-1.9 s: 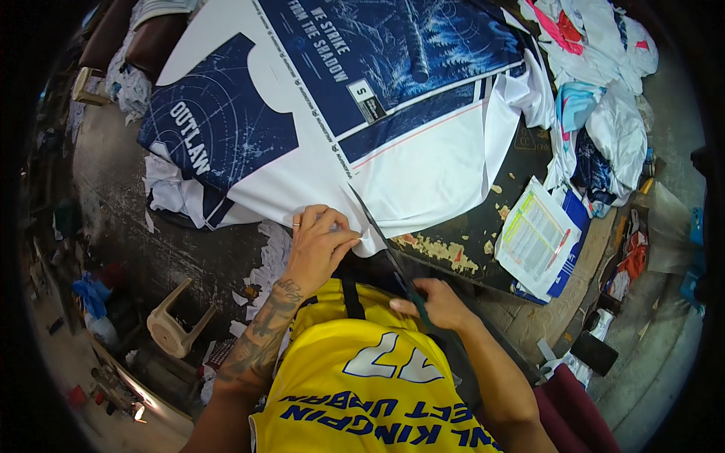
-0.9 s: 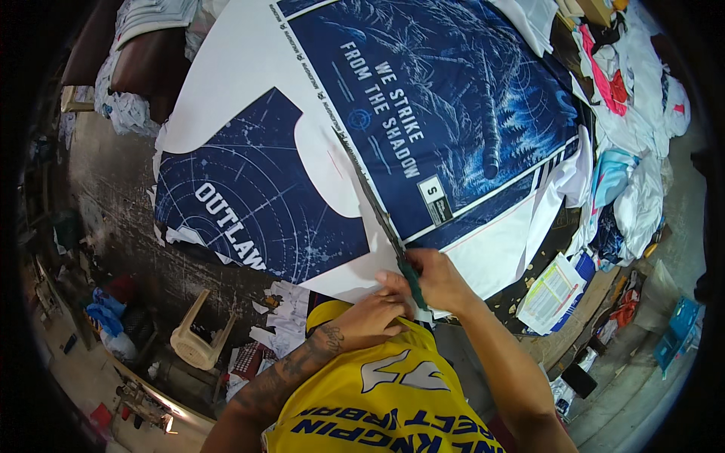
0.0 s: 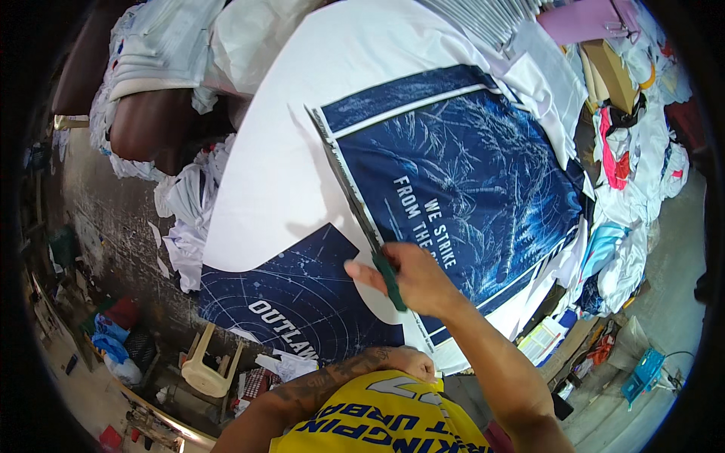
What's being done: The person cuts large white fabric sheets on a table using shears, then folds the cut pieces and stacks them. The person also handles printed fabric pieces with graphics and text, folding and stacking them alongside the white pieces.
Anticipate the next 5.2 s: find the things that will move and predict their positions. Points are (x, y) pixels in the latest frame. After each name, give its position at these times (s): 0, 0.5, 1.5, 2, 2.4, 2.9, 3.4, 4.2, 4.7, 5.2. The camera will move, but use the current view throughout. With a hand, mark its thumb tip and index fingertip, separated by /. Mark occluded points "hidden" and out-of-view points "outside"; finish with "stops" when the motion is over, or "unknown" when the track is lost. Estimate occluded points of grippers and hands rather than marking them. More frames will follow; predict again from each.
large green-handled shears: (365, 221) (320, 166) (549, 352) (549, 352) (554, 329) (552, 343) stops
navy and white OUTLAW 3 jersey panel: (283, 289) (283, 315) (330, 363) (358, 382) (386, 405) (421, 424) (469, 371) (411, 322) (449, 272) (429, 210)
navy and white PHANTOM jersey panel: (459, 187) (459, 187) (440, 270) (632, 156) stops
left hand: (431, 382)/(426, 379) (335, 283)/(314, 245) (428, 340)/(430, 318) (331, 349)/(329, 335) (370, 383)/(354, 361) (380, 432)/(382, 411) (459, 280)/(488, 248) (285, 154)/(268, 112) (313, 116)/(306, 87) (259, 274)/(275, 263)
right hand: (345, 272)/(381, 278) (320, 188)/(364, 207) (479, 355)/(507, 339) (547, 332)/(569, 319) (540, 329)/(552, 332) (474, 403)/(502, 377) (506, 356)/(516, 332) (485, 306)/(514, 292) (572, 274)/(586, 267) (450, 336)/(452, 332)

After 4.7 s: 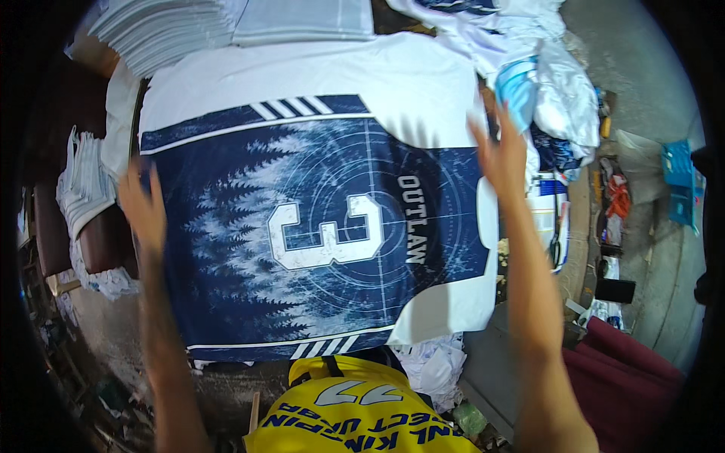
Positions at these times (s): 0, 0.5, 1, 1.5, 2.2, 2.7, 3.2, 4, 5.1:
navy and white OUTLAW 3 jersey panel: (323, 221) (323, 187) (335, 348) (329, 252) (327, 233) (325, 221) (337, 221) (295, 222) (365, 220)
left hand: (157, 176)/(145, 164) (229, 319)/(238, 304) (143, 383)/(128, 370) (150, 192)/(143, 194) (156, 172)/(137, 168) (327, 188)/(321, 146) (274, 241)/(240, 231) (179, 189)/(171, 172) (432, 233)/(435, 210)
right hand: (472, 132)/(484, 113) (447, 290)/(449, 286) (556, 320)/(563, 303) (518, 172)/(518, 177) (484, 140)/(496, 136) (456, 289)/(467, 288) (490, 270)/(495, 278) (437, 188)/(431, 158) (476, 282)/(478, 287)

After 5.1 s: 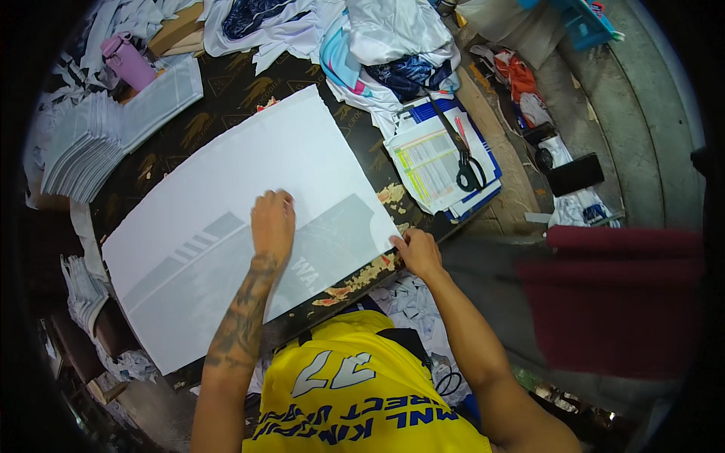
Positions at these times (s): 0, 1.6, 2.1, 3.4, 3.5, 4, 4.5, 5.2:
navy and white OUTLAW 3 jersey panel: (249, 232) (221, 261) (221, 261) hidden hidden hidden hidden hidden
navy and white PHANTOM jersey panel: (258, 18) outside (317, 360) (239, 285) (246, 272) stops

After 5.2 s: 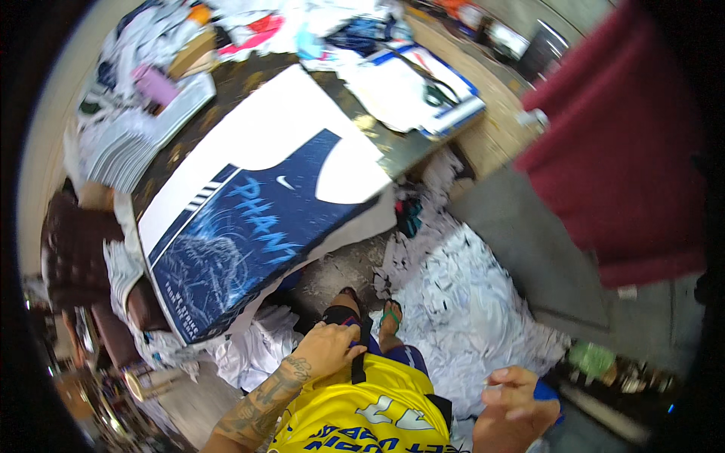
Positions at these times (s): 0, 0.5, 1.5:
left hand: (363, 352)/(352, 341) (278, 335)/(285, 333) (146, 289)/(151, 291)
right hand: (506, 418)/(497, 402) (400, 218)/(399, 229) (337, 109)/(342, 98)

